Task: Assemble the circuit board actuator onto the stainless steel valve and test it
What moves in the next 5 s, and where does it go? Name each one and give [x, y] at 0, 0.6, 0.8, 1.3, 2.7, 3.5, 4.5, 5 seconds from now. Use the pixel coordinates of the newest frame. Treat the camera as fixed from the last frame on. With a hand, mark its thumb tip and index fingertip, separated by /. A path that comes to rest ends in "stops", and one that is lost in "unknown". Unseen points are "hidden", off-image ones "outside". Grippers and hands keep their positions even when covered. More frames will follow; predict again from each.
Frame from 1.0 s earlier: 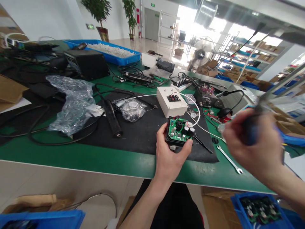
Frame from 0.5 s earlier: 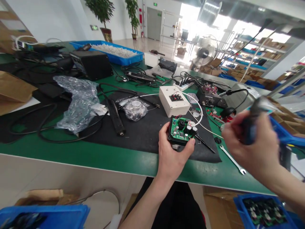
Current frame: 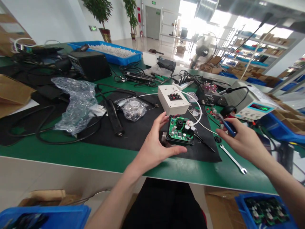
black actuator with green circuit board: [181, 130] [182, 119] [188, 118] [185, 117] [181, 117] stops
stainless steel valve: [165, 139] [176, 138] [182, 137] [180, 135] [175, 134] stops
blue-handled cutting pliers: [227, 127] [206, 128] [209, 125] stops
left hand: [185, 149]/[167, 114] [187, 118]/[178, 111] [191, 113]/[188, 116] [185, 110]/[184, 116] [180, 110]/[177, 115] stops
right hand: [217, 130]/[223, 122] [205, 129]/[208, 120] [192, 130]/[195, 114] [187, 125]/[189, 111] [184, 124]/[187, 113] stops

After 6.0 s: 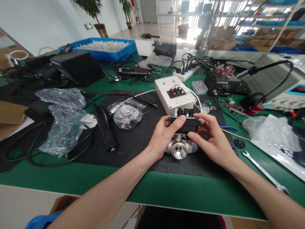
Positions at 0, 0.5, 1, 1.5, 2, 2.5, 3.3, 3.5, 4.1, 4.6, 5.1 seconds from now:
black actuator with green circuit board: [185, 122] [185, 123] [189, 126] [186, 126] [185, 126] [185, 126] [185, 125] [180, 128] [177, 123] [178, 133] [179, 135]
stainless steel valve: [179, 149] [180, 150] [182, 151] [181, 152] [180, 151] [180, 152] [180, 151] [178, 155] [175, 147] [175, 162] [175, 163]
left hand: [184, 116]/[179, 117] [185, 119]/[178, 117] [178, 109]/[176, 113] [165, 82]/[165, 83] [165, 81]/[165, 83] [165, 81]/[165, 83] [174, 103]/[167, 102] [187, 134]/[177, 117] [180, 124]/[179, 120] [182, 133]/[182, 137] [186, 138]/[173, 139]
right hand: [189, 135]/[193, 116] [192, 135]/[194, 116] [195, 138]/[198, 120] [194, 139]/[198, 120] [193, 139]/[199, 121] [193, 140]/[199, 122] [195, 135]/[201, 125] [191, 144]/[197, 128] [183, 160]/[184, 141] [181, 176]/[186, 158] [182, 175]/[183, 160]

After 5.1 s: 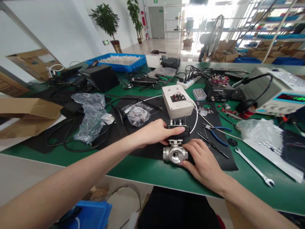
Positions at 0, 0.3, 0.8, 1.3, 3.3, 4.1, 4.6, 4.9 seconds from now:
left hand: [183, 130]/[174, 133] [177, 129]/[167, 125] [171, 141]/[170, 124] [169, 90]/[169, 87] [152, 142]/[146, 136] [151, 141]/[149, 137] [182, 167]/[183, 165] [170, 161]/[173, 162]
right hand: [180, 162]/[181, 150] [179, 161]/[181, 149] [180, 160]/[182, 147] [179, 161]/[183, 142] [200, 109]/[202, 107] [203, 104]/[203, 105] [179, 163]/[179, 165] [186, 158]/[180, 157]

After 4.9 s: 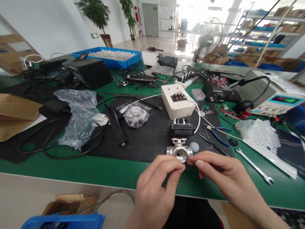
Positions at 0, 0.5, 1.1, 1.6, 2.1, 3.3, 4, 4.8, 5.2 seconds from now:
left hand: [177, 166]/[182, 168] [173, 145]/[177, 143] [172, 147]/[175, 146] [169, 149]/[175, 145] [152, 166]/[155, 160] [152, 167]/[154, 160] [180, 180]/[189, 174] [174, 147]/[179, 147] [174, 144]/[177, 144]
right hand: [196, 162]/[188, 161] [189, 146]/[186, 146] [190, 147]/[183, 146] [192, 147]/[185, 144] [219, 116]/[216, 115] [213, 120]/[214, 119] [185, 180]/[183, 176] [184, 145]/[185, 145] [183, 143]/[186, 144]

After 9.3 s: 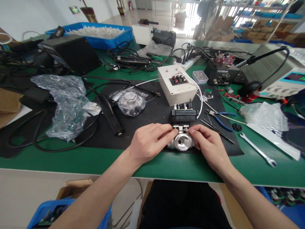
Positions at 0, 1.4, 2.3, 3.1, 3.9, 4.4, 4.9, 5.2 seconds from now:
black actuator with green circuit board: [183, 116] [183, 116] [189, 118] [183, 118] [185, 117] stops
silver combination wrench: [258, 149] [258, 149] [258, 149] [258, 149] [272, 161] [220, 154] [205, 153] [216, 139]
left hand: [170, 137]/[178, 132] [181, 148]/[173, 131] [175, 114]/[176, 118] [188, 119]/[187, 118] [192, 120]/[188, 119] [191, 120]/[188, 119] stops
right hand: [188, 130]/[188, 134] [188, 129]/[187, 135] [181, 149]/[188, 142] [208, 148]/[211, 138] [265, 157]/[262, 155] [226, 160]/[217, 156] [214, 162]/[201, 156] [220, 144]/[218, 138]

